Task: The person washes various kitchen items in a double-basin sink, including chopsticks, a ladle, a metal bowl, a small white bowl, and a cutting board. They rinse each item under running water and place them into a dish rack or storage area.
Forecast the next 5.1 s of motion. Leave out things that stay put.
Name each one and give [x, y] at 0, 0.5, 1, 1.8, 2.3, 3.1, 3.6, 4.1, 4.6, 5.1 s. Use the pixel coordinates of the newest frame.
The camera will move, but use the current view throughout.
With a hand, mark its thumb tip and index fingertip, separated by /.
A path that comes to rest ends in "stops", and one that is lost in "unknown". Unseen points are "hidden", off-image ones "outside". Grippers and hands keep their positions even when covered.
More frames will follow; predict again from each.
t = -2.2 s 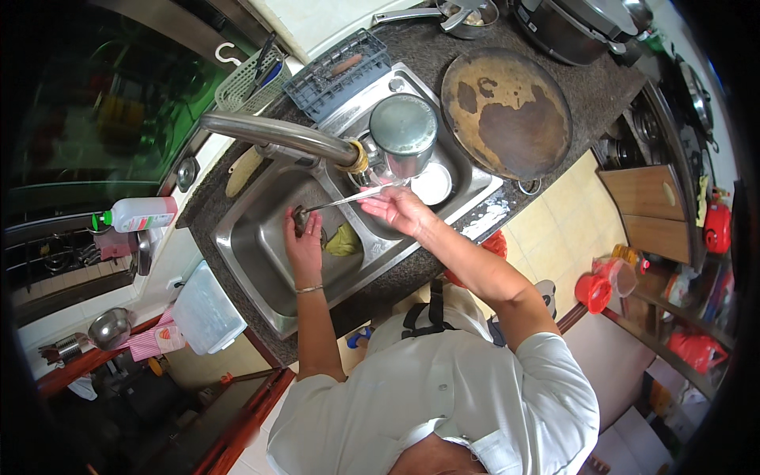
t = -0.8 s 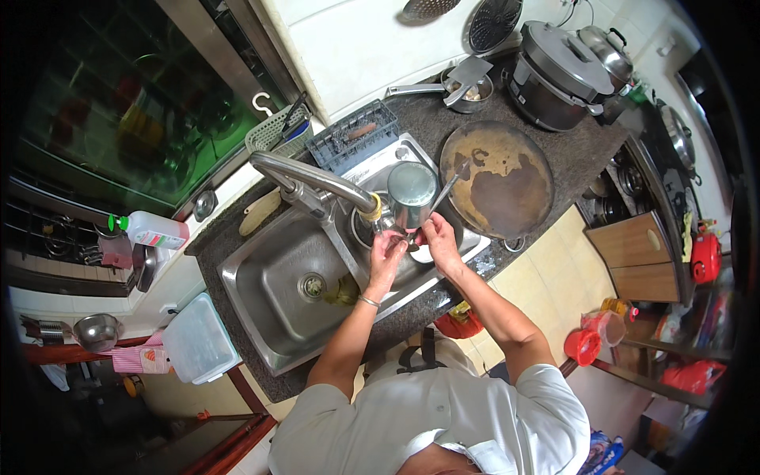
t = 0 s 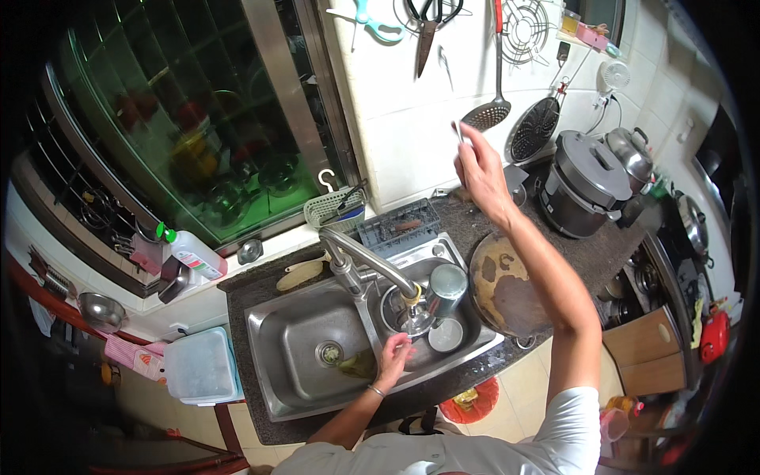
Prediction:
long-handled steel ladle: [461, 138] [386, 59] [377, 57] hidden hidden hidden hidden hidden hidden hidden
small steel bowl: hidden hidden hidden hidden hidden [412, 334] [406, 318] [418, 325] stops
left hand: [407, 343]/[406, 336] [395, 345]/[396, 339] [395, 343]/[396, 339] [415, 335]/[403, 321] [405, 322]/[398, 314] [411, 347]/[420, 350] [408, 324]/[428, 323] [415, 323]/[424, 322] [402, 330]/[397, 317] [410, 339]/[406, 321]
right hand: [463, 146]/[455, 129] [390, 51]/[384, 42] [380, 47]/[370, 38] [477, 215]/[470, 206] [462, 326]/[454, 324] [461, 338]/[453, 337] [459, 340]/[450, 339] [460, 341]/[452, 340] [452, 336]/[443, 339] [438, 330]/[433, 331]

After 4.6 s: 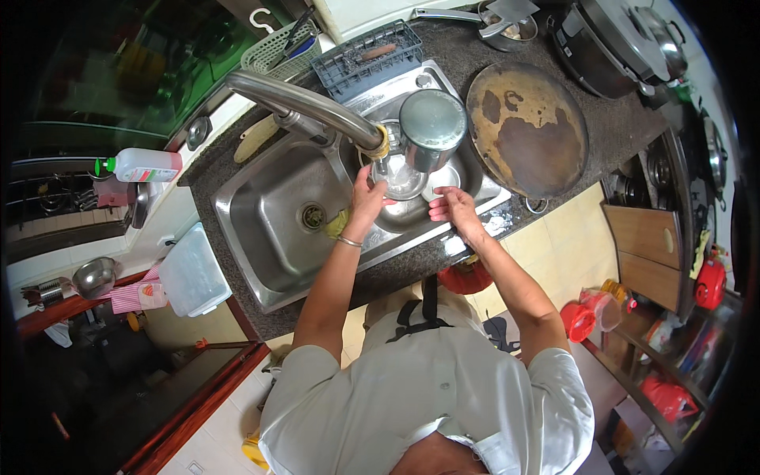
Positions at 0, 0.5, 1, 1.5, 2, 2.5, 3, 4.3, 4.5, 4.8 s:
small steel bowl: [401, 176] [405, 180] [438, 173] [452, 169] [459, 177] [458, 184] [458, 185] [446, 184] [446, 181] [434, 189]
small steel bowl: hidden hidden hidden [390, 170] [391, 174] [375, 170] [388, 181] [354, 177] [352, 197] [377, 227]
left hand: [385, 183]/[378, 167] [396, 194]/[388, 172] [380, 166]/[376, 164] [377, 183]/[378, 176] [379, 174]/[371, 168] [381, 173]/[398, 165] [377, 191]/[379, 189] [344, 196]/[336, 172] [333, 209]/[329, 189] [358, 226]/[359, 211]
right hand: [447, 188]/[436, 192] [429, 180]/[423, 180] [452, 180]/[450, 173] [462, 180]/[461, 174] [472, 190]/[471, 182] [470, 198]/[469, 191] [471, 201]/[470, 193] [461, 200]/[465, 187] [459, 203]/[470, 180] [456, 207]/[465, 172]

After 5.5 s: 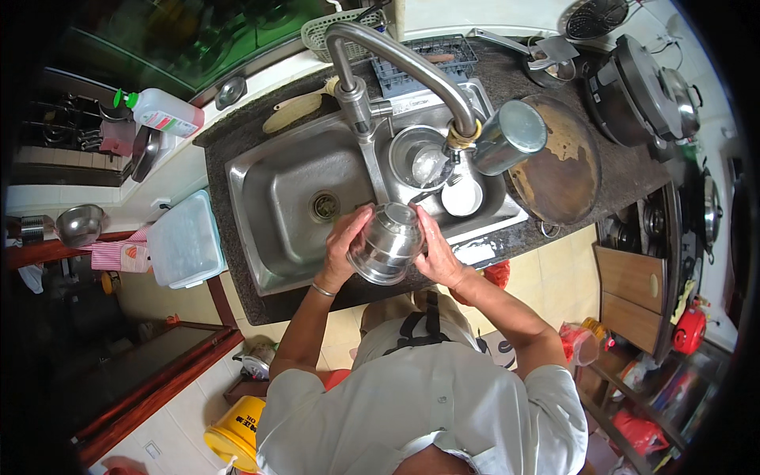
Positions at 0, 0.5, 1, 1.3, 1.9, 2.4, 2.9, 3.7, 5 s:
small steel bowl: [384, 255] [327, 250] [321, 273] [321, 267] [337, 250] [348, 249] [352, 249] [357, 245] [343, 244]
small steel bowl: [392, 232] [328, 231] [321, 256] [322, 251] [340, 234] [349, 233] [352, 231] [358, 226] [347, 224]
small steel bowl: [425, 163] [425, 163] [413, 162] [413, 154] [433, 185] [438, 172] [428, 194] [419, 175] [420, 164]
left hand: [374, 235]/[368, 210] [321, 236]/[316, 217] [318, 268]/[309, 253] [314, 263]/[313, 248] [327, 247]/[324, 230] [338, 252]/[331, 236] [344, 248]/[340, 235] [354, 244]/[351, 234] [340, 246]/[340, 235]
right hand: [418, 249]/[420, 209] [443, 180]/[452, 160] [421, 165]/[425, 165] [418, 173]/[412, 176] [429, 198]/[402, 194] [431, 184]/[402, 174] [425, 201]/[409, 200] [428, 189]/[421, 172] [430, 179]/[441, 160]

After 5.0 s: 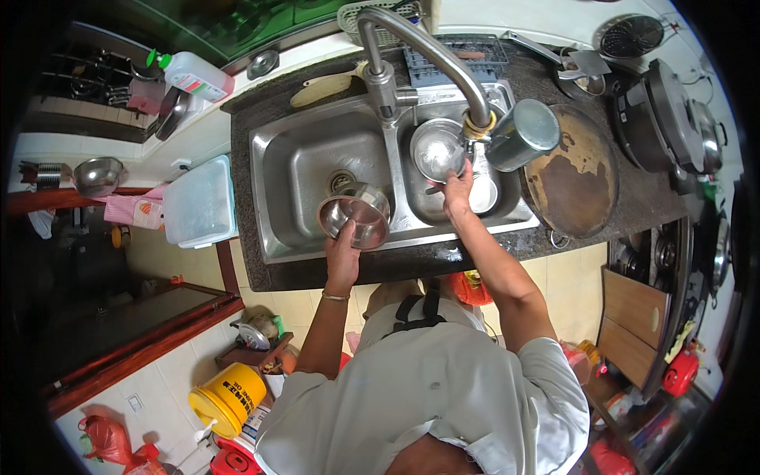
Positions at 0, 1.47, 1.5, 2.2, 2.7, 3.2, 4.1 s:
small steel bowl: [353, 222] [350, 225] [355, 226] [371, 213] [377, 218] [347, 226] [305, 225]
small steel bowl: [360, 203] [328, 205] [330, 206] [386, 204] [392, 211] [352, 219] [314, 220]
small steel bowl: [441, 156] [394, 196] [394, 198] [397, 198] [403, 207] [360, 214] [324, 215]
left hand: [350, 223]/[352, 212] [341, 226]/[349, 217] [343, 227]/[349, 216] [368, 221]/[371, 216] [376, 216]/[381, 206] [358, 220]/[376, 210] [325, 218]/[345, 200]
right hand: [449, 172]/[462, 156] [406, 210]/[399, 197] [405, 211]/[402, 196] [405, 223]/[410, 185] [411, 234]/[416, 191] [432, 204]/[429, 195] [452, 182]/[444, 185]

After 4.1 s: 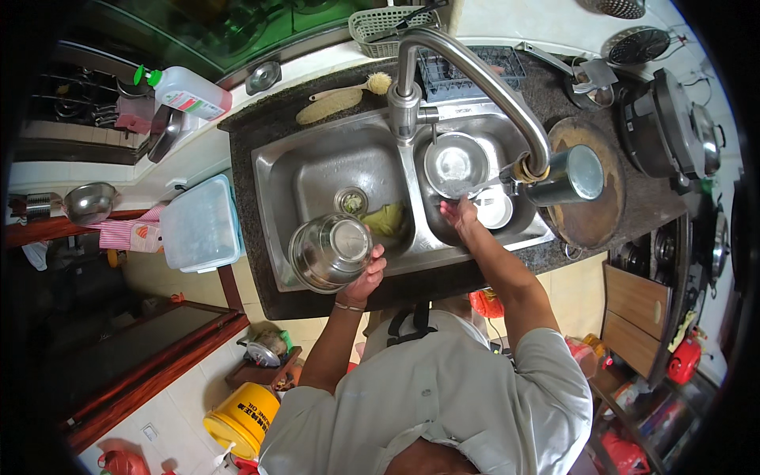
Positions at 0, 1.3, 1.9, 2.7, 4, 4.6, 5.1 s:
small steel bowl: [325, 255] [333, 283] [356, 284] [356, 308] [223, 299] [207, 286] [180, 264]
small steel bowl: [335, 249] [343, 276] [366, 276] [364, 300] [220, 294] [206, 280] [179, 259]
small steel bowl: [346, 243] [353, 272] [375, 263] [372, 282] [222, 287] [215, 272] [190, 249]
steel fork: hidden [453, 170] [468, 175] [449, 158] hidden [393, 186] [214, 217]
translucent dish rack lid: [199, 226] [199, 226] [199, 226] [199, 226] [199, 226] [199, 226] [186, 207]
left hand: [347, 247]/[366, 227] [342, 271]/[366, 247] [369, 274]/[393, 262] [356, 297]/[386, 275] [227, 304]/[226, 294] [206, 283]/[210, 273] [178, 261]/[177, 251]
right hand: [464, 195]/[455, 197] [452, 168]/[451, 169] [468, 179]/[458, 177] [446, 136]/[435, 134] [467, 171]/[457, 169] [401, 174]/[401, 170] [211, 212]/[209, 213]

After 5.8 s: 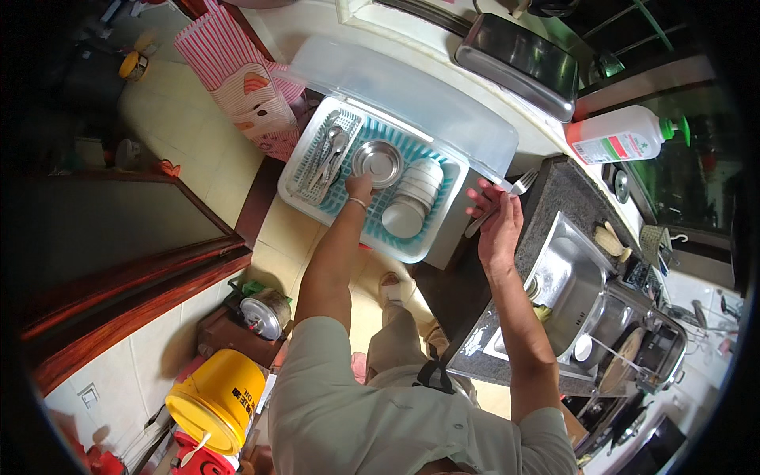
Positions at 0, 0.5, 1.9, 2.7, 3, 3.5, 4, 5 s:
small steel bowl: [376, 164] [390, 154] [390, 154] hidden hidden hidden hidden hidden
steel fork: [501, 203] [490, 204] [316, 180] hidden hidden hidden hidden hidden
translucent dish rack lid: [406, 102] [405, 102] [390, 131] [411, 192] stops
small white bowl: [583, 348] [583, 348] [583, 348] [583, 348] [583, 348] [570, 337] [573, 342] [584, 322]
left hand: [370, 171]/[366, 170] [439, 219]/[439, 211] [310, 205]/[307, 204] [549, 334]/[547, 329] [599, 336]/[596, 336] [598, 322]/[595, 323] [577, 331]/[574, 332] [585, 321]/[589, 313]
right hand: [510, 193]/[497, 186] [499, 196]/[487, 188] [488, 206]/[448, 214] [561, 337]/[553, 335] [594, 352]/[591, 347] [578, 341]/[582, 337] [583, 349]/[585, 342] [586, 319]/[583, 313]

